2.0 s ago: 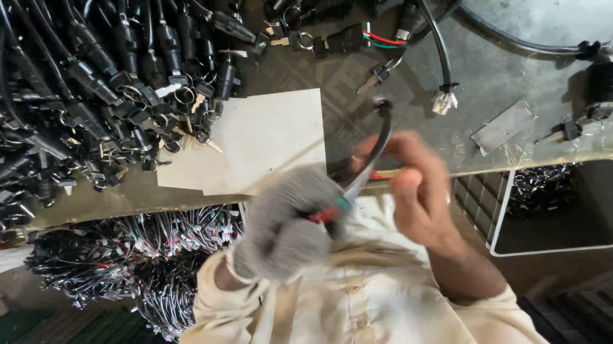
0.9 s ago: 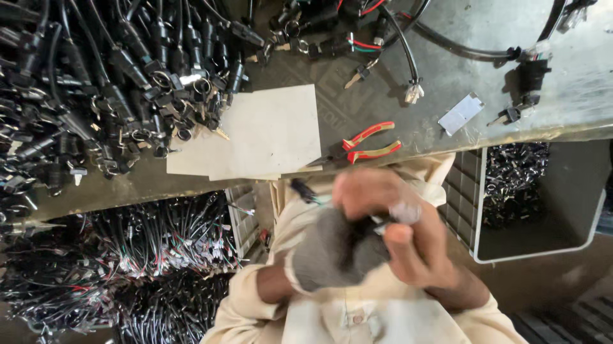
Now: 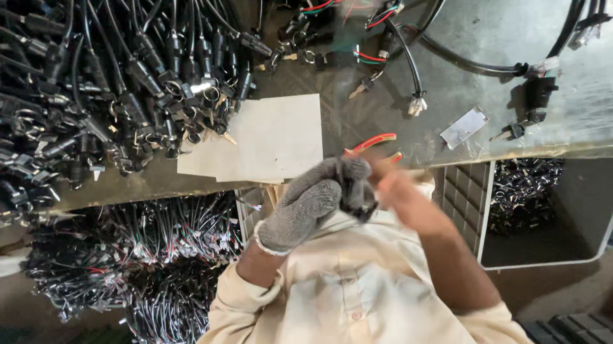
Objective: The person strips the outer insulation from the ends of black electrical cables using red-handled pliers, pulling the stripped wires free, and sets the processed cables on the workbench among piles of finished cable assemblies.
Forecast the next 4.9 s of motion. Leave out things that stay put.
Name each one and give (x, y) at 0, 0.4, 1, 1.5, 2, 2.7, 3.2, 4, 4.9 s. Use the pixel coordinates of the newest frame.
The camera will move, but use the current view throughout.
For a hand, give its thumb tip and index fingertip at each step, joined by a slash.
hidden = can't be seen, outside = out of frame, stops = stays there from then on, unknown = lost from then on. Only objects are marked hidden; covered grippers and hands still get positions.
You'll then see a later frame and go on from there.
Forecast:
red-handled pliers: (366, 149) (366, 149) (366, 149) (366, 149) (366, 149) (366, 149) (349, 159) (352, 144) (342, 136)
black cable with key switch: (358, 196) (339, 176) (322, 180) (325, 155) (322, 127) (301, 148) (287, 77) (353, 101) (336, 94)
left hand: (331, 192)/(350, 186) (365, 185)/(364, 165) (377, 188)/(364, 171) (371, 161)/(361, 136) (383, 143)/(372, 116) (352, 176)/(356, 163) (301, 121)/(307, 107) (312, 132)/(323, 112) (325, 152)/(302, 104)
right hand: (397, 180)/(368, 156) (372, 185)/(383, 153) (379, 179)/(381, 153) (380, 161)/(375, 137) (385, 142)/(374, 142) (354, 185)/(332, 174) (339, 180)/(355, 133) (351, 152)/(347, 139) (339, 150)/(342, 123)

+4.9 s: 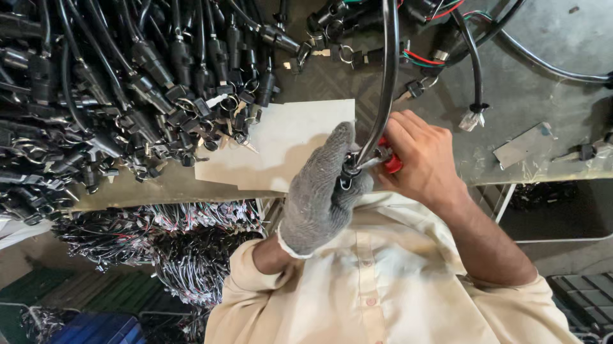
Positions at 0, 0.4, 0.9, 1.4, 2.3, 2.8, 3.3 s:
red-handled pliers: (383, 158) (397, 150) (389, 146) (373, 133) (369, 128) stops
black cable with key switch: (383, 115) (405, 105) (411, 106) (399, 81) hidden hidden hidden
bundle of key switch cables: (402, 11) (402, 11) (402, 11) (402, 11) outside outside outside
left hand: (364, 179)/(342, 129) (359, 158)/(354, 120) (361, 180)/(364, 119) (344, 146)/(339, 86) (423, 55)/outside outside outside
right hand: (375, 163)/(383, 137) (388, 158)/(407, 145) (358, 146)/(371, 127) (365, 148)/(371, 117) (484, 6)/outside (447, 40)/outside (439, 52)/outside

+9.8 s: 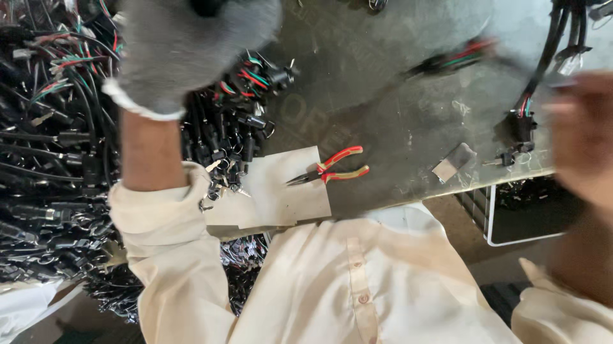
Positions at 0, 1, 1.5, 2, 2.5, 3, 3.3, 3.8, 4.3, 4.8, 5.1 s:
bundle of key switch cables: (239, 62) (350, 84) (367, 85) (354, 82) stops
black cable with key switch: hidden hidden hidden hidden (336, 125) (358, 133) (305, 219) (312, 153) (406, 210) (287, 144) (282, 160)
left hand: (257, 15)/(245, 12) (313, 132)/(303, 118) unknown
right hand: (511, 125)/(522, 100) (355, 114)/(363, 61) (371, 111)/(367, 58) (346, 120)/(348, 55) (382, 159)/(366, 135) (368, 129)/(360, 114) (317, 241)/(310, 230) (362, 177)/(369, 168) (541, 211)/(479, 177) (346, 165)/(339, 141) (354, 163)/(351, 136)

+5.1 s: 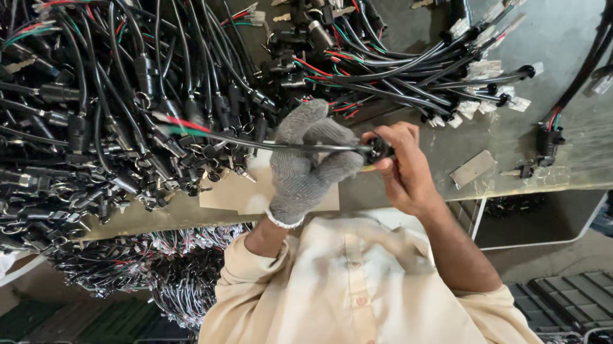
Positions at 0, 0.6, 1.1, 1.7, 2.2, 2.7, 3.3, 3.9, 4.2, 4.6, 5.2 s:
red-handled pliers: (367, 168) hidden hidden hidden (380, 148) (376, 166) (374, 170) (374, 176) (377, 178) (371, 176) (362, 155)
black cable with key switch: (302, 147) (326, 101) (312, 116) (345, 94) (362, 105) (402, 140) (394, 146) (403, 124) (411, 129) (406, 125) (217, 139)
left hand: (356, 163)/(336, 130) (368, 157)/(366, 130) (368, 188)/(378, 161) (349, 147)/(356, 123) (325, 158)/(342, 139) (342, 172)/(349, 136) (345, 195)/(342, 142) (357, 188)/(345, 142) (354, 187)/(347, 144) (349, 178)/(352, 136) (235, 164)/(221, 142)
right hand: (377, 159)/(376, 130) (377, 156)/(366, 146) (363, 177)/(345, 158) (353, 175)/(369, 131) (378, 173)/(382, 149) (375, 165)/(367, 142) (359, 171)/(371, 157) (368, 183)/(375, 161) (370, 180)/(381, 166) (361, 180)/(377, 167) (348, 173)/(366, 141)

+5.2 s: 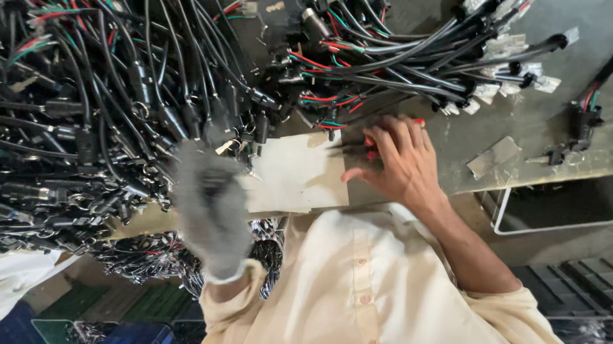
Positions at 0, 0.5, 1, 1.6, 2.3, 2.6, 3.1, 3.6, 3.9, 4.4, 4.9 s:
red-handled pliers: (372, 146) (394, 127) stops
black cable with key switch: hidden (373, 66) (461, 102) (337, 151) (449, 221) (360, 107) (293, 142) (284, 134) (294, 131) (320, 103) (330, 159)
left hand: (236, 168)/(221, 146) (336, 135)/(301, 88) (363, 154)/(372, 139) (330, 171)/(353, 151) (414, 231)/(413, 220) (335, 171)/(364, 159) (350, 160)/(338, 137) (360, 156)/(329, 129) (368, 164)/(355, 137) (360, 155)/(357, 128) (372, 208)/(385, 181)
right hand: (357, 166)/(375, 132) (386, 96)/(368, 89) (414, 142)/(391, 155) (359, 173)/(366, 158) outside/(563, 223) (425, 115)/(391, 94) (374, 165)/(370, 133) (375, 155)/(375, 130) (372, 164)/(370, 134) (372, 155)/(373, 162) (379, 199)/(348, 174)

